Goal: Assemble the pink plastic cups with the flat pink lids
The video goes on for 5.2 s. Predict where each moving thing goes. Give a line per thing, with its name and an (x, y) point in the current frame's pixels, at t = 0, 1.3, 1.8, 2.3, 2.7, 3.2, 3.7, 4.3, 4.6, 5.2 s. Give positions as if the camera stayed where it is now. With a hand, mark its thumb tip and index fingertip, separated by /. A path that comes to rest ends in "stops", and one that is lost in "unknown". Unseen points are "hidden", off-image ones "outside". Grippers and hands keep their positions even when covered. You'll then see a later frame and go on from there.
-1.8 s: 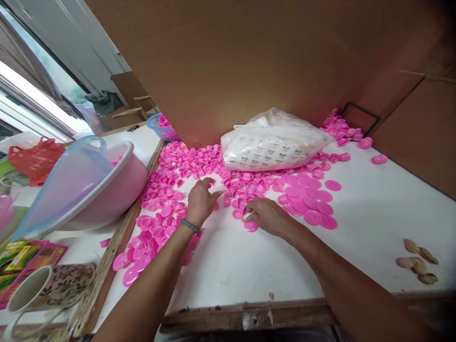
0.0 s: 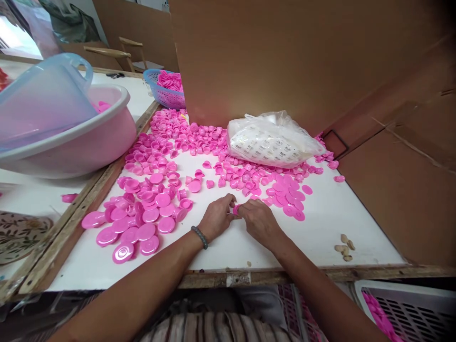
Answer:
flat pink lid: (234, 211) (234, 214) (233, 219) (217, 221) (206, 217) (191, 212) stops
small pink plastic cup: (235, 209) (232, 212) (232, 216) (215, 220) (204, 218) (190, 216) (190, 216) (190, 216) (190, 216) hidden
flat pink lid: hidden hidden hidden hidden (245, 212) (237, 213) (229, 213) (228, 210) (226, 212) (233, 213)
small pink plastic cup: hidden hidden hidden hidden hidden hidden (236, 201) (229, 208) (227, 209) (232, 210)
left hand: (237, 216)/(236, 205) (240, 208)/(227, 202) (239, 216)/(228, 209) (225, 220)/(217, 215) (235, 211)/(229, 202) (242, 216)/(242, 211) (238, 220)/(234, 210) (232, 214)/(230, 200) (229, 216)/(232, 201) (238, 209)/(230, 207)
right hand: (247, 213)/(243, 220) (232, 216)/(238, 215) (232, 221)/(234, 217) (250, 203)/(250, 205) (247, 205)/(248, 207) (246, 199)/(240, 199) (240, 202)/(240, 204) (241, 211)/(236, 217) (240, 214)/(235, 220) (236, 213)/(230, 208)

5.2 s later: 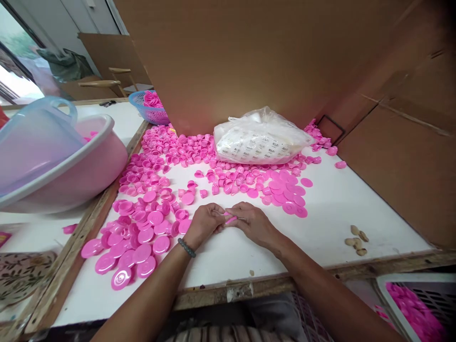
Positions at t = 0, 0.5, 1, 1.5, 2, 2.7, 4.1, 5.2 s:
flat pink lid: (230, 219) (231, 221) (232, 225) (233, 225) (213, 225) (184, 227) stops
small pink plastic cup: (229, 217) (231, 219) (231, 222) (233, 222) (211, 223) (185, 231) (185, 231) hidden
flat pink lid: hidden hidden hidden hidden hidden (257, 201) (227, 218) (230, 221)
left hand: (232, 216)/(225, 215) (235, 215)/(223, 213) (235, 223)/(224, 219) (237, 224)/(225, 221) (216, 220)/(211, 216) (255, 206)/(254, 200) (230, 223)/(228, 208) (233, 214)/(223, 213)
right hand: (229, 221)/(224, 216) (226, 222)/(233, 222) (233, 225)/(229, 222) (231, 231)/(233, 225) (249, 203)/(251, 204) (261, 198)/(257, 199) (238, 216)/(232, 224) (229, 226)/(230, 216)

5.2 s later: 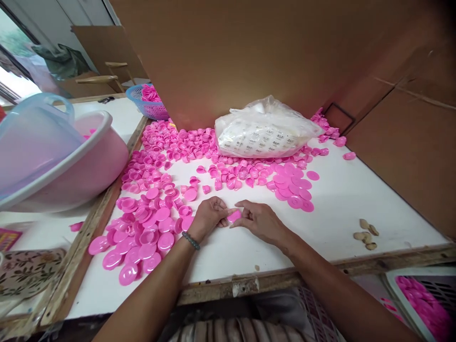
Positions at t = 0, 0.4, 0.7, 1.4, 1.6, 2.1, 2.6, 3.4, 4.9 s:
flat pink lid: (234, 217) (236, 221) (237, 220) (235, 227) (218, 226) (203, 225) (188, 225) stops
small pink plastic cup: (233, 214) (235, 218) (236, 218) (234, 224) (215, 223) (202, 226) (189, 228) (189, 228) hidden
flat pink lid: hidden hidden hidden hidden hidden (251, 215) (246, 208) (238, 215) (223, 208)
small pink plastic cup: hidden hidden hidden hidden hidden hidden hidden (243, 201) (224, 205)
left hand: (237, 211)/(227, 210) (239, 219)/(229, 213) (241, 219)/(230, 211) (243, 221)/(233, 214) (220, 219)/(215, 216) (221, 216)/(215, 213) (247, 212)/(244, 205) (243, 217)/(237, 209) (228, 213)/(225, 197)
right hand: (233, 222)/(234, 212) (232, 226)/(233, 220) (231, 229)/(235, 221) (234, 227)/(242, 222) (265, 195)/(268, 203) (267, 183)/(274, 195) (255, 194)/(261, 200) (246, 203)/(246, 209) (234, 206)/(231, 215)

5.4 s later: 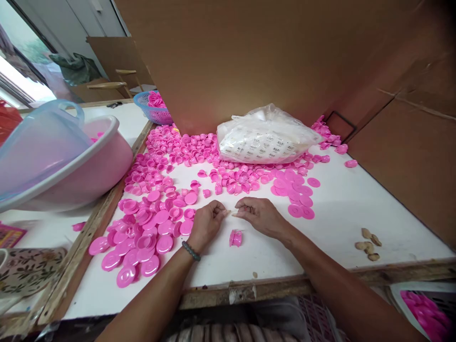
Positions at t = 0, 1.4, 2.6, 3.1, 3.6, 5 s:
flat pink lid: (232, 237) (233, 223) (191, 226) (191, 226) (191, 226) hidden
small pink plastic cup: (238, 238) (231, 220) (196, 225) (196, 225) (196, 225) hidden
flat pink lid: hidden (246, 203) (246, 203) (248, 203) (234, 213) (232, 215)
small pink plastic cup: hidden hidden hidden hidden (246, 204) (232, 212)
left hand: (229, 211)/(225, 213) (234, 219)/(225, 215) (177, 214)/(173, 213) (254, 208)/(251, 203) (234, 219)/(232, 210) (233, 212)/(227, 210)
right hand: (238, 215)/(236, 212) (228, 224)/(231, 224) (251, 190)/(243, 185) (252, 194)/(250, 195) (247, 211)/(248, 209) (237, 206)/(231, 200)

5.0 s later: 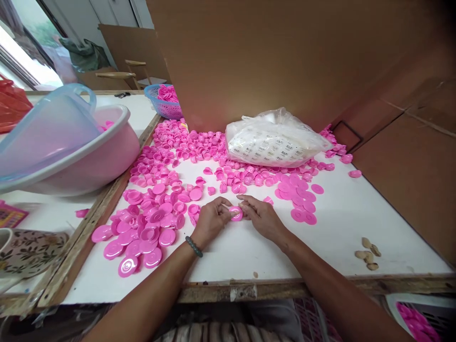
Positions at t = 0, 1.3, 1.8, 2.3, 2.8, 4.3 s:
flat pink lid: (236, 215) (237, 218) (188, 217) (187, 234) stops
small pink plastic cup: (236, 212) (235, 215) (186, 215) (187, 238) stops
left hand: (238, 211)/(233, 208) (242, 216)/(229, 213) (192, 207)/(185, 209) (199, 186)/(201, 177) (238, 178)/(236, 174) (254, 229)/(250, 215)
right hand: (243, 206)/(236, 199) (237, 222)/(232, 216) (238, 215)/(235, 203) (253, 198)/(252, 191) (287, 186)/(293, 179) (262, 201)/(261, 204)

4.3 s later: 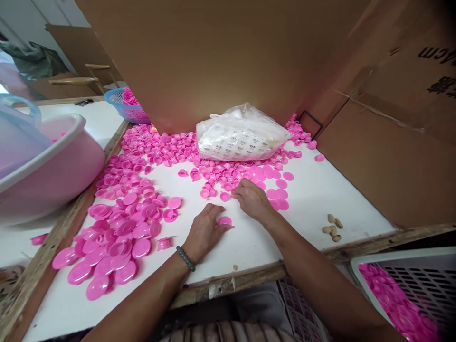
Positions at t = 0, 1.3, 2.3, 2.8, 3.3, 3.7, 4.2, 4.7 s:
flat pink lid: (224, 221) (214, 217) (215, 217) (215, 220) (169, 220) stops
small pink plastic cup: hidden (213, 215) (214, 214) (214, 217) (169, 222) stops
flat pink lid: hidden hidden hidden hidden (244, 202) (221, 212) (216, 211) (215, 211)
small pink plastic cup: hidden hidden hidden hidden hidden hidden (225, 198) (215, 209)
left hand: (231, 224)/(227, 211) (216, 216)/(210, 211) (216, 219)/(207, 212) (219, 217)/(210, 211) (168, 210)/(161, 207) (218, 216)/(211, 208) (216, 212)/(215, 212) (213, 216)/(212, 207)
right hand: (237, 195)/(238, 199) (217, 204)/(216, 209) (214, 222)/(214, 218) (216, 222)/(210, 219) (246, 198)/(252, 205) (225, 202)/(224, 204) (226, 199)/(229, 206) (226, 209)/(224, 219)

